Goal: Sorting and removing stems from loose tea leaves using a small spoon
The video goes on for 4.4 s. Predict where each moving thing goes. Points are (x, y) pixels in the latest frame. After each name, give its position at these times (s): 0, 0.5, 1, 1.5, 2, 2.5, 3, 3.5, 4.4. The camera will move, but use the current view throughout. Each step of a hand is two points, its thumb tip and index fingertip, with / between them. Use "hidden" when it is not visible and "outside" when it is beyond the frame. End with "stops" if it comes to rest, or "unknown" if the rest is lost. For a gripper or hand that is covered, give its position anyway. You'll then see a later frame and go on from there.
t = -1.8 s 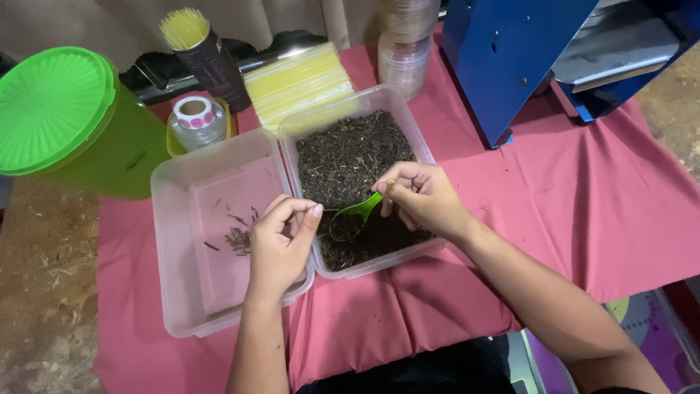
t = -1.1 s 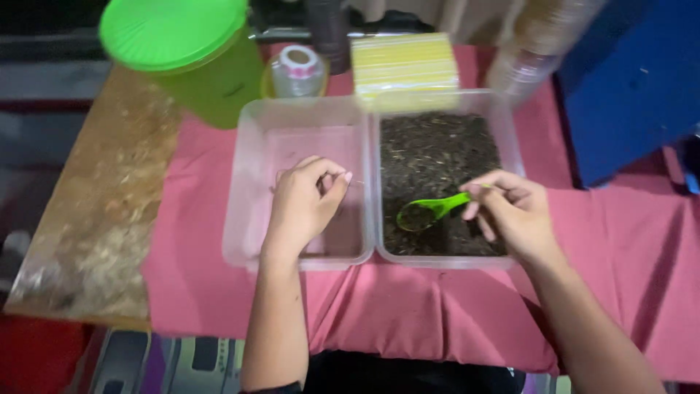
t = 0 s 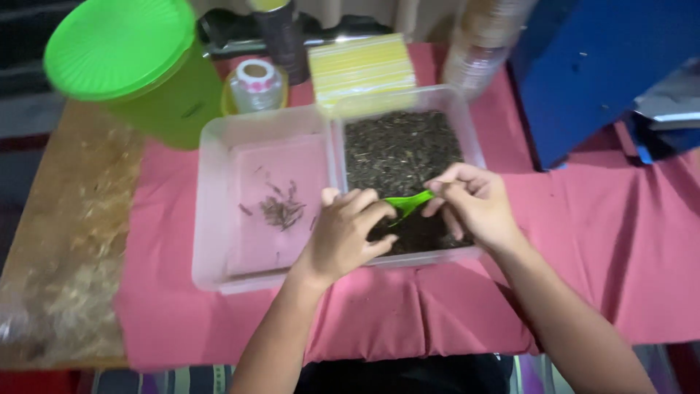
left hand: (391, 239)/(390, 218) (392, 237)/(392, 222) (390, 230)/(389, 212) (376, 210)/(378, 199) (378, 212)/(377, 207) (382, 222)/(378, 213) (387, 222)/(381, 218) (383, 215)/(379, 214) (376, 213)/(374, 212)
right hand: (434, 185)/(430, 189) (429, 188)/(430, 192) (435, 182)/(433, 188) (436, 182)/(434, 187) (427, 199)/(425, 200) (428, 196)/(425, 199) (427, 197)/(426, 200) (429, 194)/(424, 195) (433, 188)/(429, 193)

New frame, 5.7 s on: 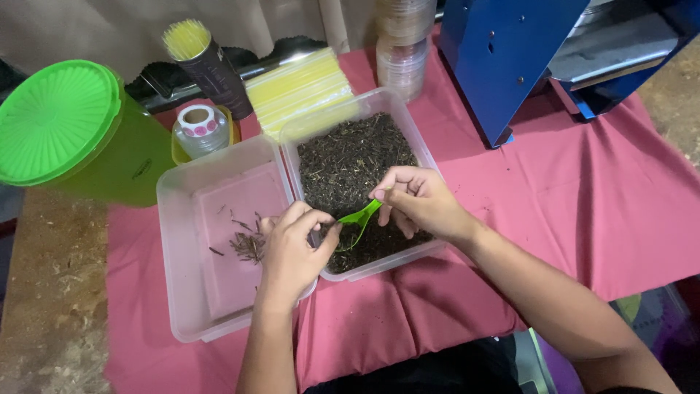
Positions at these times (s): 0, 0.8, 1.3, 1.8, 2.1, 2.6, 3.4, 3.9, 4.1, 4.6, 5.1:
small green plastic spoon: (361, 217) (362, 217) (362, 216) (361, 214) (360, 216) (360, 214) (360, 210) (359, 208) (359, 208) (358, 191) (355, 190)
left hand: (338, 231)/(334, 225) (340, 226)/(336, 228) (342, 225)/(340, 229) (340, 223)/(334, 224) (316, 227)/(314, 225) (248, 233)/(254, 242) (328, 231)/(325, 225) (347, 240)/(345, 226) (346, 236)/(349, 226) (345, 232)/(336, 201) (342, 228)/(345, 218)
right hand: (376, 194)/(373, 200) (376, 193)/(374, 199) (376, 192)/(375, 197) (376, 191)/(374, 197) (377, 191)/(375, 194) (383, 183)/(379, 191) (384, 185)/(380, 187) (383, 186)/(377, 189) (382, 186)/(377, 187) (390, 172)/(384, 173) (388, 173)/(382, 174)

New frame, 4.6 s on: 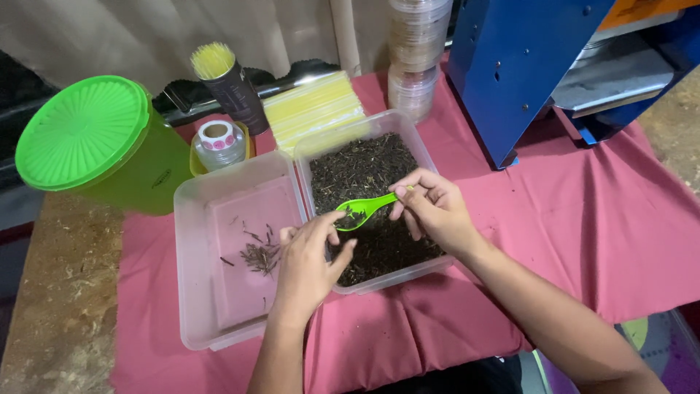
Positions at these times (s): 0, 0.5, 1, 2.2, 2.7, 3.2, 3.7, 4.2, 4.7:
small green plastic spoon: (367, 207) (365, 205) (391, 167) (413, 183) (414, 188) (407, 196) (402, 191) (384, 209) (379, 216)
left hand: (354, 246)/(346, 215) (351, 242)/(354, 233) (347, 236)/(346, 228) (347, 235)/(346, 233) (346, 235)/(346, 233) (346, 236)/(346, 235) (349, 236)/(348, 233) (345, 237)/(340, 214) (344, 235)/(345, 227)
right hand: (399, 190)/(394, 190) (398, 190)/(391, 191) (413, 186)/(404, 180) (431, 183)/(423, 182) (430, 178)/(426, 178) (421, 182)/(418, 182) (419, 180)/(416, 181) (402, 194)/(400, 198) (395, 205)/(394, 206)

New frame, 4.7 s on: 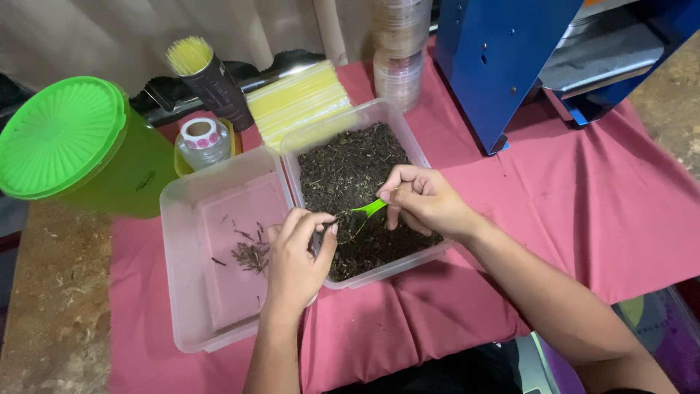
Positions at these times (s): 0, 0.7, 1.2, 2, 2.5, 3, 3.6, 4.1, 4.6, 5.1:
small green plastic spoon: (369, 209) (369, 204) (360, 220) stops
left hand: (334, 229)/(334, 222) (343, 235)/(336, 224) (353, 244)/(347, 222) (349, 237)/(346, 230) (345, 232)/(344, 230) (342, 233)/(345, 228) (350, 234)/(345, 230) (346, 231)/(345, 232) (339, 231)/(339, 226) (299, 233)/(298, 228)
right hand: (384, 197)/(384, 198) (388, 191)/(384, 189) (377, 208)/(373, 208) (371, 211)/(370, 211) (372, 212)/(369, 212) (373, 212)/(369, 211) (372, 212)/(369, 211) (372, 213)/(368, 213) (373, 209)/(369, 209) (379, 204)/(375, 204)

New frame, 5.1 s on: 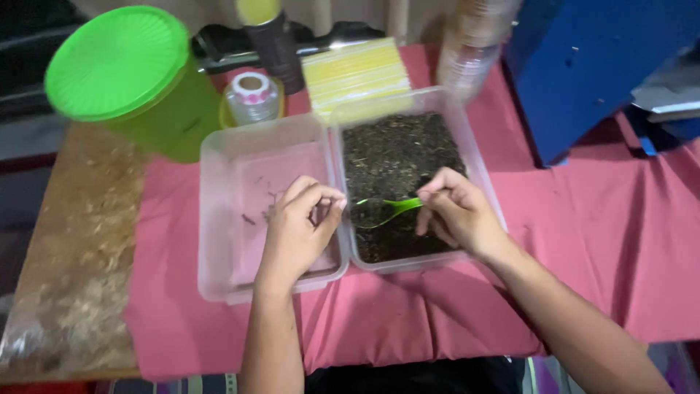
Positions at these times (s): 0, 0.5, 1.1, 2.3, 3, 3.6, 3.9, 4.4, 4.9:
small green plastic spoon: (398, 207) (398, 206) (400, 206) (400, 206) (402, 206) (399, 205) (402, 203) (414, 185) (412, 182)
left hand: (343, 207)/(344, 202) (267, 209)/(275, 214) (364, 219)/(360, 216) (362, 215)/(360, 214) (278, 203)/(275, 210) (323, 200)/(320, 195) (379, 229)/(380, 204) stops
right hand: (426, 195)/(421, 194) (427, 189)/(434, 197) (427, 195)/(423, 193) (423, 198)/(421, 197) (427, 194)/(424, 194) (427, 196)/(423, 195) (423, 194)/(421, 194) (437, 181)/(434, 177) (442, 176)/(439, 172)

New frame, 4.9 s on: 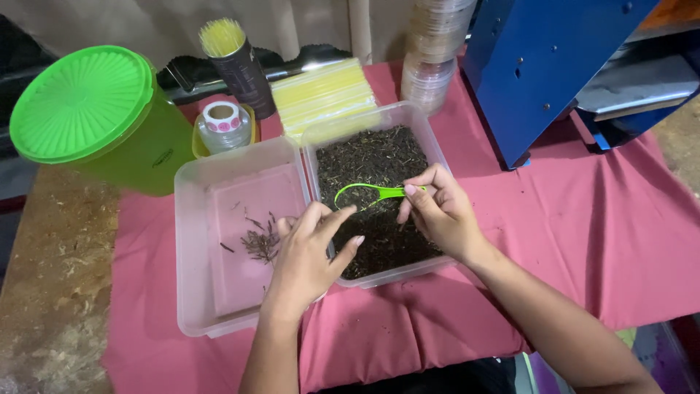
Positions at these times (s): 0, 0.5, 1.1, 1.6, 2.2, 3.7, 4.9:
small green plastic spoon: (383, 194) (381, 195) (378, 198) (377, 201) (371, 219) (376, 203) (372, 196)
right hand: (410, 186)/(407, 182) (409, 188)/(405, 184) (404, 195)/(400, 189) (403, 196)/(400, 191) (389, 221)/(390, 220) (404, 198)/(400, 192) (402, 202)/(399, 195)

